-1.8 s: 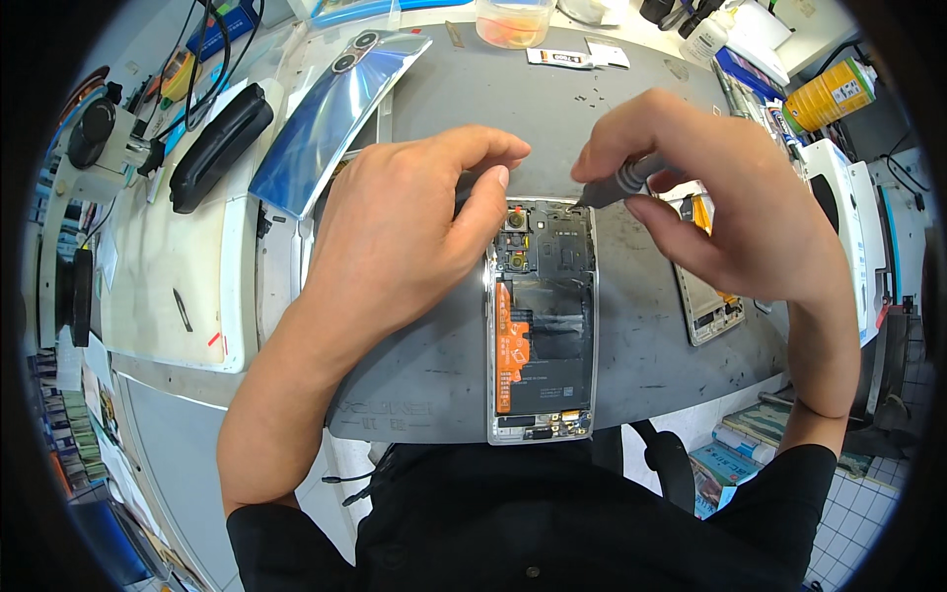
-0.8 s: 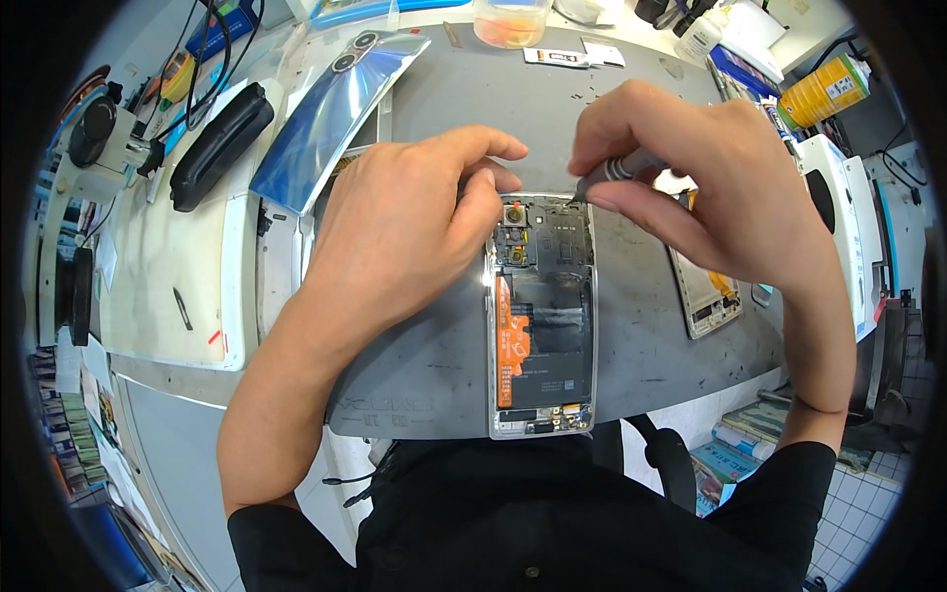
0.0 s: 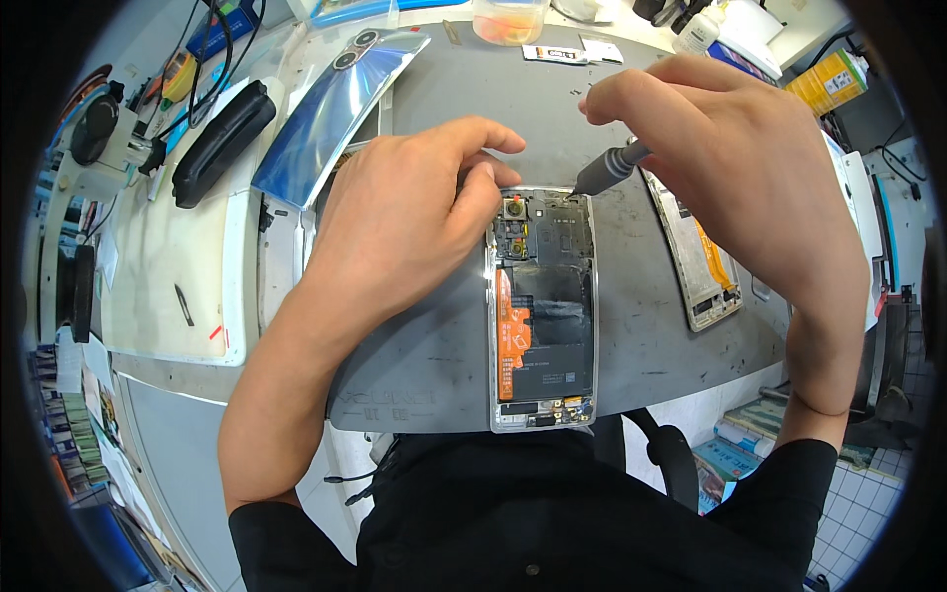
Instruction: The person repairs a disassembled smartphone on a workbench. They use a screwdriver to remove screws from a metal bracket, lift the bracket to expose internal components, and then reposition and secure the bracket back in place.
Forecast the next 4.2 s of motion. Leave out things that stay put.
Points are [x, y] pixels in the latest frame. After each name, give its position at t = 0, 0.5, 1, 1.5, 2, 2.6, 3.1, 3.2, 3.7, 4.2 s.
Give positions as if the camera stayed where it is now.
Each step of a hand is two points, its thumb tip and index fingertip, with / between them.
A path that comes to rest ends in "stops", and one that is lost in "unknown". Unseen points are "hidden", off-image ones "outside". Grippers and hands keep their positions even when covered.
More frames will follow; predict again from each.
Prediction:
gray precision screwdriver: [618, 163] [623, 152] [642, 121] [665, 143] [661, 154] [628, 169] [629, 153] [633, 153] [652, 139] [661, 178]
left hand: [473, 166]/[501, 147] [485, 165]/[502, 147] [504, 162]/[505, 135] [475, 172]/[464, 159] [462, 166]/[474, 154] [460, 179]/[516, 149] [461, 182]/[524, 147] [460, 182]/[524, 146] [469, 164]/[517, 131] [503, 176]/[519, 153]
right hand: [627, 185]/[622, 105] [617, 188]/[606, 127] [626, 146]/[631, 87] [643, 162]/[649, 116] [644, 175]/[650, 133] [617, 191]/[630, 130] [643, 158]/[629, 106] [655, 146]/[642, 97] [625, 171]/[625, 112] [640, 207]/[643, 155]

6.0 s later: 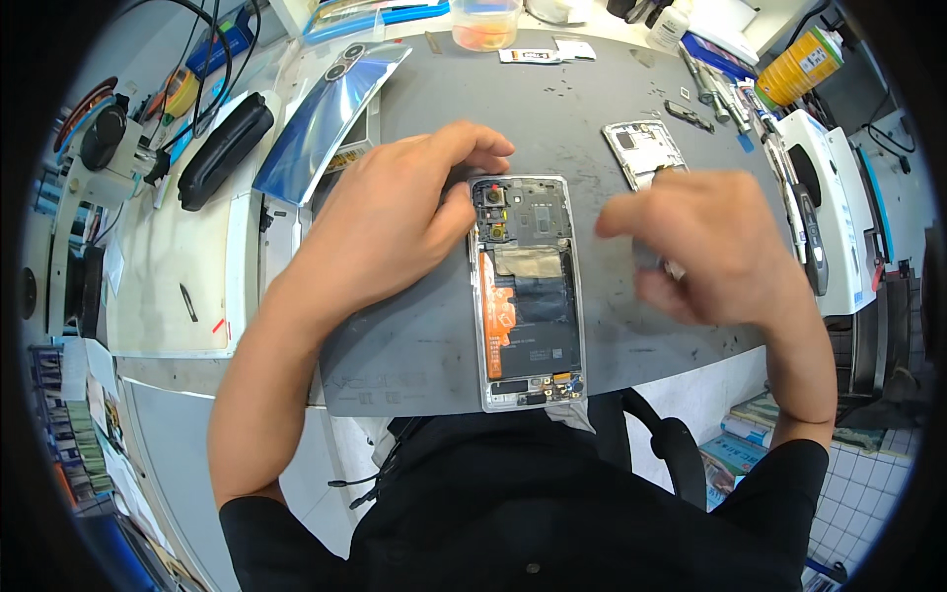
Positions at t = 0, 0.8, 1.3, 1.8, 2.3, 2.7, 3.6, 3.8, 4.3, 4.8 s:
gray precision screwdriver: [651, 255] hidden hidden hidden hidden hidden hidden hidden hidden [724, 244]
dark metal bracket with black foil flap: [530, 226] [530, 226] [536, 226] [545, 231] [556, 237] [558, 224] [535, 228] [533, 227] [530, 225] [489, 199]
left hand: [457, 186]/[493, 147] [488, 266]/[513, 167] [475, 261]/[529, 166] [480, 259]/[541, 167] [479, 260]/[543, 176] [477, 253]/[538, 180] [482, 238]/[531, 167] [478, 246]/[528, 168] [488, 243]/[514, 162] [464, 226]/[475, 122]
right hand: [642, 235]/[611, 209] [582, 266]/[573, 248] [581, 276]/[569, 248] [584, 286]/[577, 263] [576, 289]/[572, 267] [579, 276]/[567, 240] [570, 260]/[560, 236] [575, 264]/[559, 234] [578, 291]/[580, 270] [651, 259]/[645, 181]

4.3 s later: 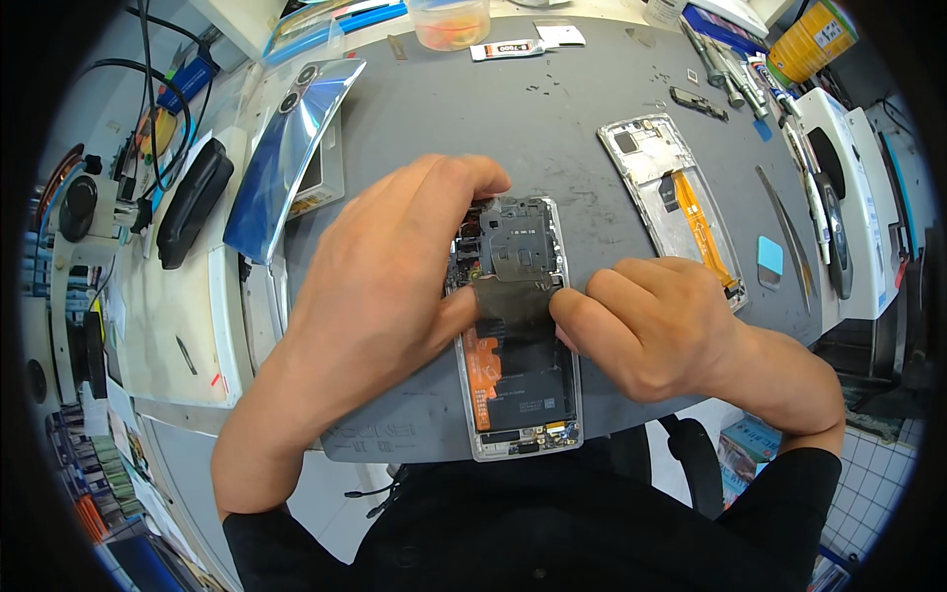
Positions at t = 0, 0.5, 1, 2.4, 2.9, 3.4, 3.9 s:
gray precision screwdriver: hidden [739, 295] [676, 216] [572, 184] [563, 160] stops
dark metal bracket with black foil flap: [513, 258] [462, 237] [505, 255] [384, 180] [383, 173] stops
left hand: [471, 277]/[488, 189] [440, 265]/[434, 149] [476, 280]/[479, 177] [342, 214]/[346, 102] [343, 202]/[339, 104] [350, 199]/[342, 103] [352, 203]/[345, 102]
right hand: [574, 323]/[573, 303] [649, 312]/[643, 213] [662, 204]/[679, 166] [545, 211]/[550, 147] [569, 212]/[562, 117] [584, 200]/[569, 106] [552, 191]/[509, 129]

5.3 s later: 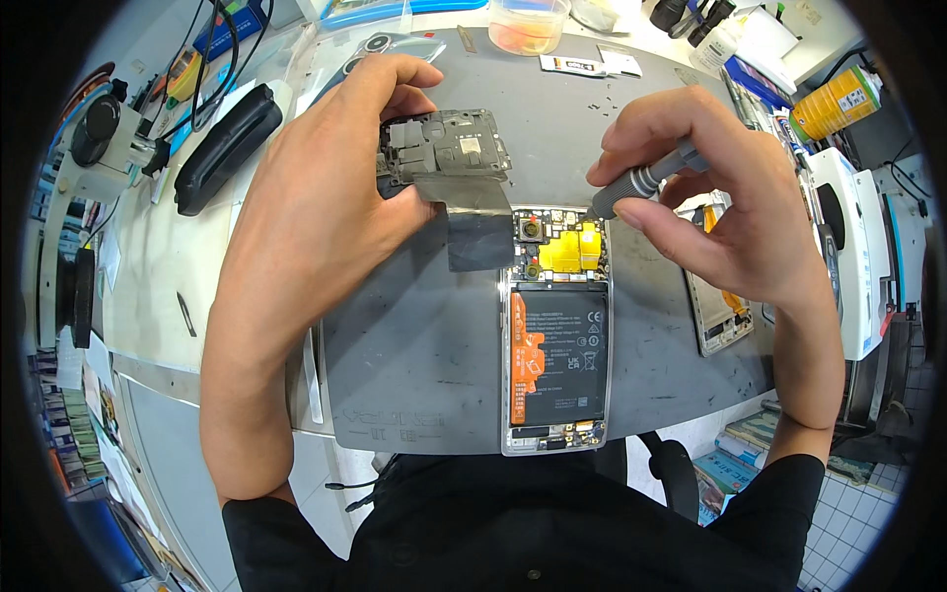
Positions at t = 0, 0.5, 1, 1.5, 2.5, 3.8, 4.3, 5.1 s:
gray precision screwdriver: [645, 179] [636, 188] [646, 177] [641, 185] [684, 186] [662, 184] stops
dark metal bracket with black foil flap: [454, 160] [454, 161] [455, 161] [454, 163] [450, 165] [450, 163] [460, 168] [483, 178]
right hand: [624, 208]/[610, 148] [632, 214]/[611, 149] [626, 203]/[614, 146] [623, 206]/[610, 152] [668, 207]/[663, 157] [650, 233]/[651, 160] [632, 213]/[657, 159] [619, 204]/[627, 155]

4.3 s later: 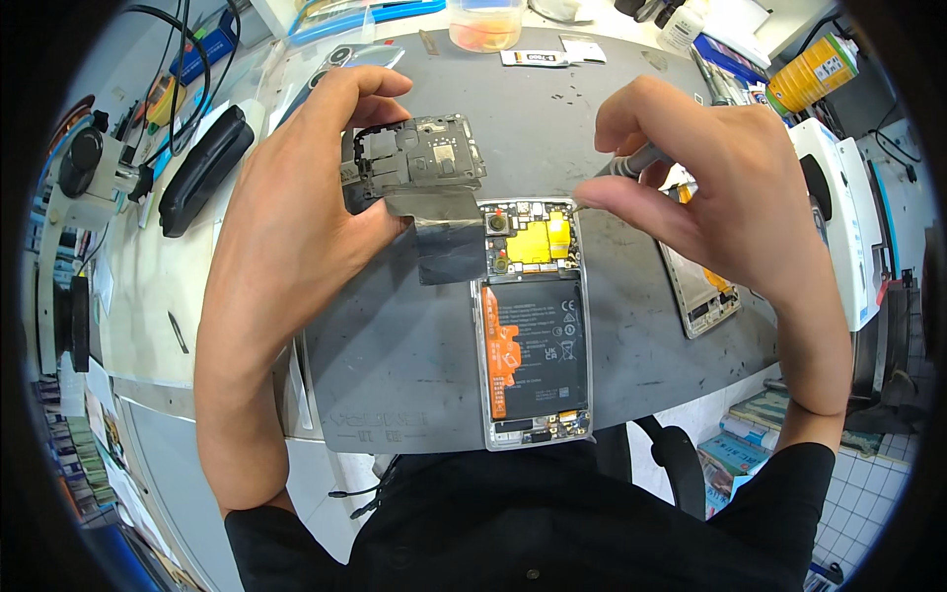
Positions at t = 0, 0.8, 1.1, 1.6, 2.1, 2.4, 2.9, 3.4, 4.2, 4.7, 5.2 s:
gray precision screwdriver: [627, 166] [623, 166] [757, 113] hidden hidden hidden hidden hidden hidden hidden [657, 284]
dark metal bracket with black foil flap: [425, 169] [447, 176] [453, 182] [520, 255] [594, 222] [552, 250] [543, 249] [539, 256] [535, 253] stops
left hand: [391, 194]/[398, 84] [410, 202]/[419, 90] [412, 210]/[430, 95] [469, 280]/[509, 164] [438, 262]/[457, 131] [414, 261]/[455, 187] [400, 279]/[465, 215] [400, 280]/[465, 216] [433, 287]/[468, 216] [422, 294]/[464, 228] [431, 301]/[460, 239]
right hand: [600, 197]/[619, 140] [584, 189]/[586, 139] [667, 135]/[629, 40] [600, 279]/[588, 248] [638, 248]/[629, 222] [617, 266]/[600, 234] [605, 269]/[591, 244] [597, 275]/[588, 253] [585, 276]/[588, 250] [608, 276]/[579, 250] [617, 279]/[594, 254]

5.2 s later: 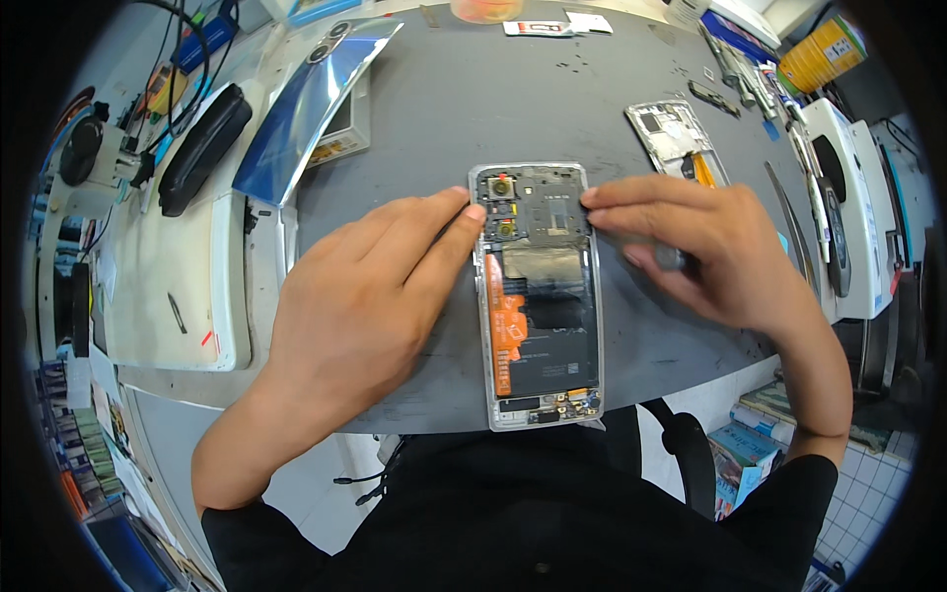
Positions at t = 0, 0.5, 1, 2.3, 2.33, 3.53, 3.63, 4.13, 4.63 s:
gray precision screwdriver: [670, 256] [630, 179] [628, 176] [597, 126] [596, 126] [601, 135] [602, 136] [618, 138] [609, 135]
left hand: [432, 273]/[461, 208] [424, 269]/[459, 210] [424, 266]/[458, 208] [409, 261]/[459, 210] [408, 261]/[458, 211] [434, 266]/[461, 213] [434, 269]/[461, 212] [427, 283]/[469, 226] [432, 277]/[467, 226]
right hand: [628, 252]/[604, 224] [592, 219]/[598, 195] [586, 219]/[591, 199] [578, 205]/[605, 168] [577, 204]/[604, 169] [580, 230]/[591, 157] [582, 227]/[590, 156] [591, 228]/[594, 157] [585, 226]/[586, 156]

